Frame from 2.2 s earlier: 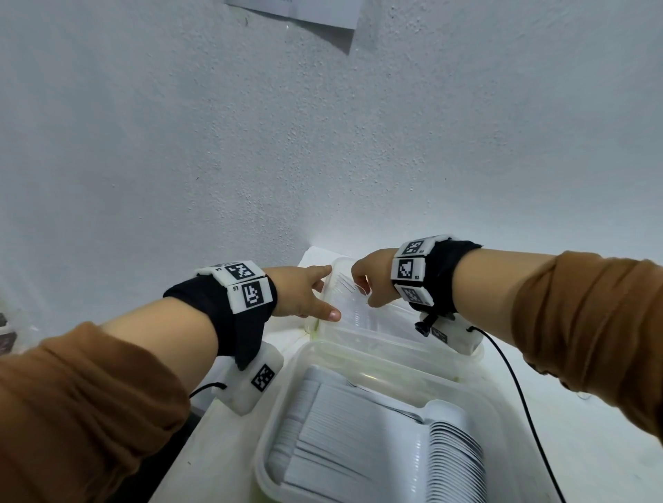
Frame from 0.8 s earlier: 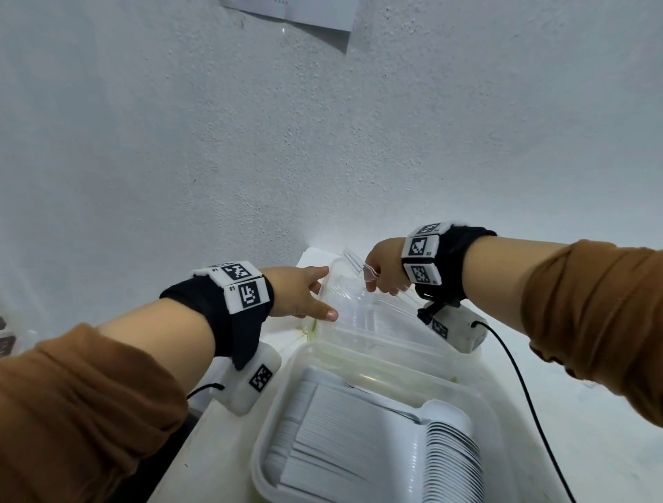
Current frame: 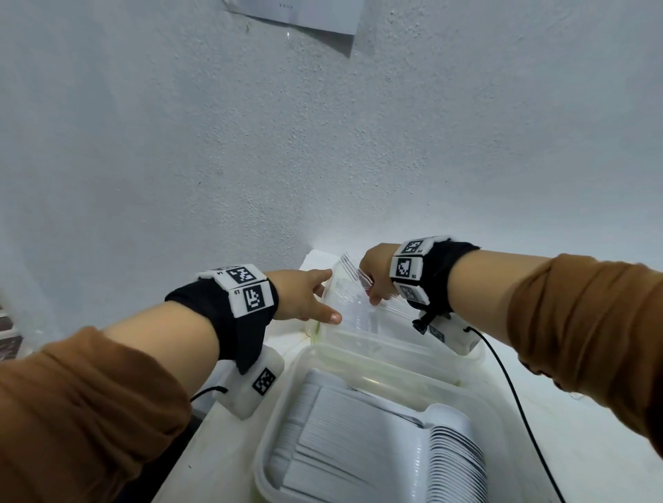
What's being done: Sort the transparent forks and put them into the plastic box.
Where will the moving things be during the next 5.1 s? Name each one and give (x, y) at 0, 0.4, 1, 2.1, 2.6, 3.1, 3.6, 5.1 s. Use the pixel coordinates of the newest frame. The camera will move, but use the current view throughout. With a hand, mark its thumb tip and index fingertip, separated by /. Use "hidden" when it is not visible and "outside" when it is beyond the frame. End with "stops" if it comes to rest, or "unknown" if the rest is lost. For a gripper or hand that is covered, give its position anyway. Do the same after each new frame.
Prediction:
clear plastic fork: (373, 284) (396, 258) (407, 230) (378, 270) (395, 302) (379, 315) hidden hidden
left hand: (344, 316)/(335, 275) (348, 288)/(331, 254) (389, 253)/(389, 265) (342, 246)/(344, 264) (347, 320)/(331, 276) (344, 321)/(329, 280) (345, 315)/(334, 267) outside
right hand: (369, 298)/(372, 290) (381, 259)/(383, 258) (408, 192)/(421, 210) (409, 273)/(401, 269) (408, 317)/(401, 314) (394, 340)/(394, 339) (401, 329)/(395, 318) outside

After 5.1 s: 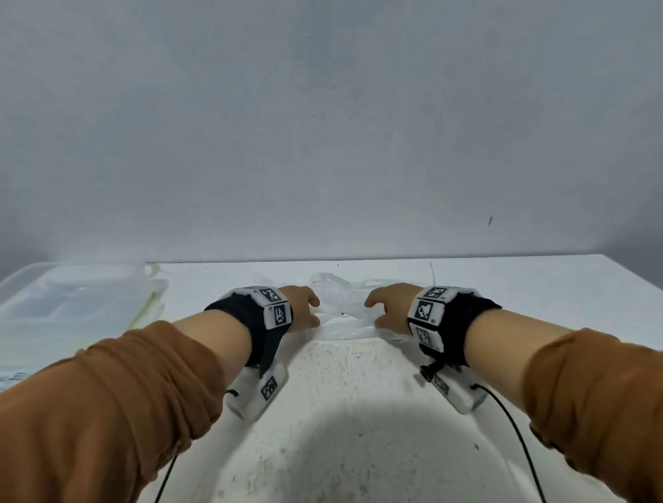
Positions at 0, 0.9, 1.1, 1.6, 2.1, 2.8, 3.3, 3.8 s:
loose bunch of clear plastic forks: hidden hidden hidden (322, 321) (338, 309) (313, 296) (298, 274) (306, 273)
stacked bunch of clear plastic forks: hidden (370, 285) (366, 275) (366, 292) (380, 267) (363, 267) (358, 286) (378, 253)
left hand: (318, 321)/(314, 304) (310, 317)/(316, 312) (311, 320)/(315, 312) (319, 324)/(315, 314) (340, 311)/(336, 302) (312, 296)/(306, 305) (287, 281)/(289, 294) (311, 290)/(300, 305)
right hand: (375, 318)/(366, 300) (384, 292)/(383, 287) (385, 276)/(389, 277) (374, 306)/(386, 300) (392, 263)/(390, 271) (369, 276)/(368, 279) (366, 307)/(371, 299) (389, 253)/(387, 244)

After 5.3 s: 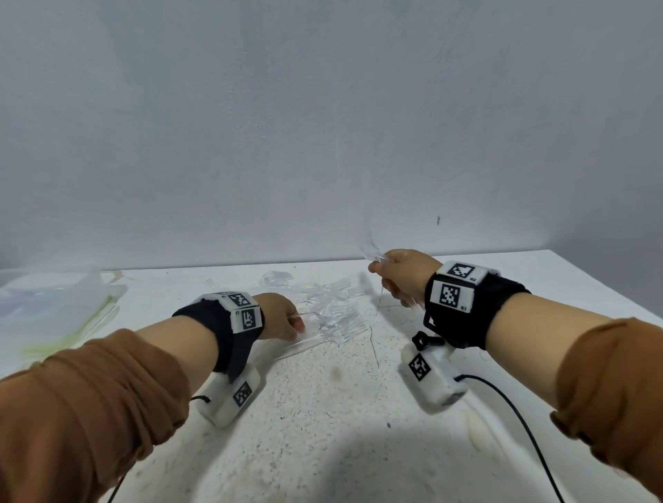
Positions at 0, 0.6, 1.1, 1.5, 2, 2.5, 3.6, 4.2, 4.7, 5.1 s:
loose bunch of clear plastic forks: (306, 314) (239, 288) (248, 302) (287, 307) (288, 314) (259, 286) (298, 300) (312, 312) (258, 277) (191, 277)
stacked bunch of clear plastic forks: (381, 261) (321, 309) (306, 321) (348, 275) (344, 276) (318, 316) (356, 292) (389, 263) (346, 254) (262, 285)
left hand: (296, 332)/(302, 328) (236, 301)/(247, 302) (243, 304)/(227, 325) (281, 316)/(277, 311) (281, 330)/(266, 330) (246, 301)/(250, 309) (296, 308)/(287, 315) (304, 322)/(292, 325) (264, 282)/(265, 293) (194, 288)/(202, 296)
right hand: (375, 267)/(376, 277) (324, 322)/(325, 321) (318, 328)/(326, 328) (349, 290)/(356, 295) (344, 287)/(365, 297) (323, 336)/(325, 326) (359, 298)/(365, 300) (392, 284)/(381, 288) (340, 268)/(348, 281) (269, 306)/(282, 300)

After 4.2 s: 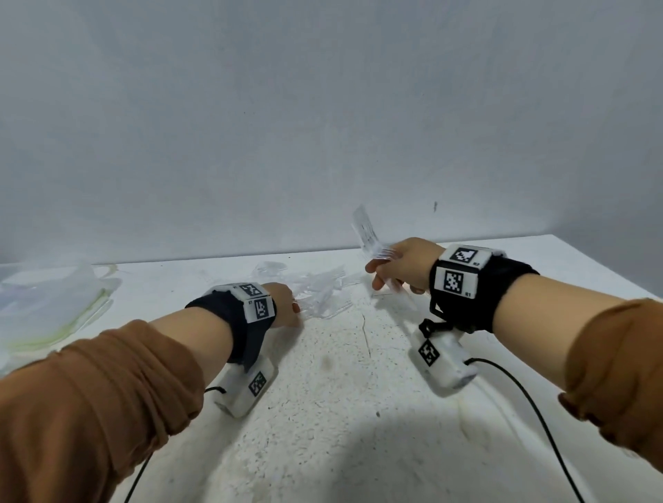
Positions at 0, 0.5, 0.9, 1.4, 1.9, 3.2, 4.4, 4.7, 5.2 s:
loose bunch of clear plastic forks: (302, 301) (245, 266) (177, 267) (188, 278) (245, 288) (189, 256) (221, 262) (203, 246) (168, 257)
stacked bunch of clear plastic forks: (379, 249) (335, 241) (252, 275) (245, 279) (307, 224) (262, 244) (276, 224) (279, 208) (250, 217)
left hand: (295, 312)/(282, 314) (251, 271)/(253, 282) (181, 279)/(188, 286) (202, 283)/(188, 304) (244, 315)/(236, 319) (197, 268)/(199, 275) (224, 281)/(216, 285) (216, 260)/(208, 273) (209, 267)/(183, 275)
right hand: (382, 270)/(371, 275) (329, 256)/(337, 268) (259, 296)/(272, 290) (263, 293)/(268, 285) (301, 247)/(300, 260) (259, 267)/(280, 260) (271, 239)/(281, 249) (266, 216)/(268, 231) (227, 223)/(227, 232)

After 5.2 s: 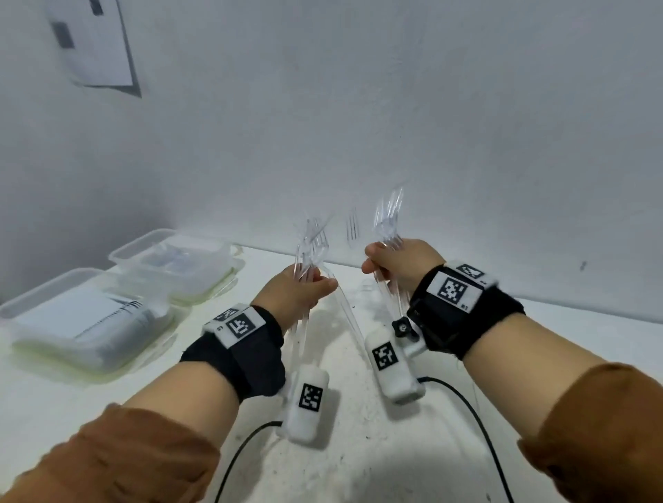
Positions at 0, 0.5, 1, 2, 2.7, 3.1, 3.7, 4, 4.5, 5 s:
loose bunch of clear plastic forks: (308, 264) (311, 296) (258, 304) (202, 291) (194, 290) (191, 288) (188, 284) (193, 284) (184, 287) (178, 276)
stacked bunch of clear plastic forks: (390, 244) (376, 289) (321, 297) (269, 292) (269, 292) (260, 298) (266, 288) (263, 291) (243, 299) (275, 282)
left hand: (339, 281)/(316, 284) (346, 310)/(329, 309) (292, 313)/(277, 316) (239, 312)/(220, 304) (219, 288)/(212, 284) (210, 281)/(226, 285) (208, 275)/(222, 288) (213, 277)/(224, 284) (197, 279)/(222, 276) (205, 269)/(211, 272)
right hand: (366, 244)/(365, 253) (344, 293)/(347, 302) (282, 314)/(284, 309) (238, 299)/(239, 295) (230, 304)/(236, 289) (228, 315)/(235, 298) (240, 287)/(235, 279) (246, 294)/(234, 296) (226, 299)/(220, 315) (245, 278)/(247, 287)

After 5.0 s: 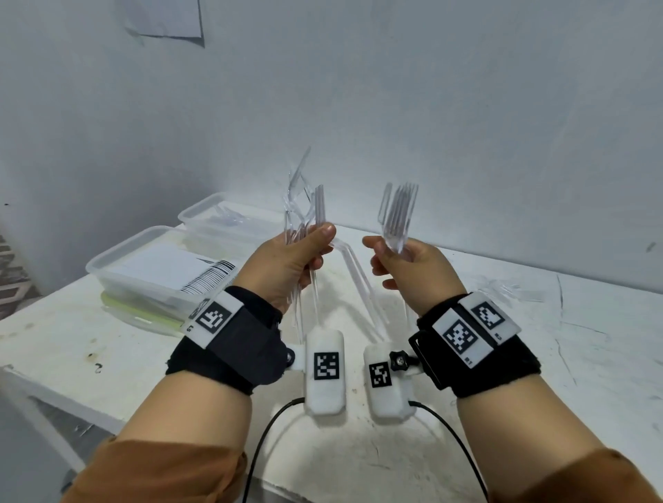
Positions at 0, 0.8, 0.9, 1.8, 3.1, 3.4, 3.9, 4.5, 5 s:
loose bunch of clear plastic forks: (301, 230) (292, 224) (287, 228) (285, 220) (330, 233) (329, 234) (334, 235) (329, 232) (327, 227)
stacked bunch of clear plastic forks: (397, 241) (363, 243) (356, 247) (400, 233) (390, 257) (389, 257) (389, 258) (382, 261) (379, 258)
left hand: (330, 224)/(331, 228) (320, 219)/(323, 223) (316, 224)/(321, 225) (315, 213)/(321, 217) (369, 235)/(367, 234) (367, 232)/(361, 239) (372, 238)/(367, 243) (376, 239)/(365, 241) (369, 231)/(364, 231)
right hand: (370, 235)/(361, 246) (336, 244)/(328, 242) (331, 244)/(322, 248) (358, 226)/(357, 233) (381, 245)/(364, 249) (379, 246)/(361, 251) (378, 253)/(363, 262) (373, 260)/(363, 274) (365, 254)/(359, 273)

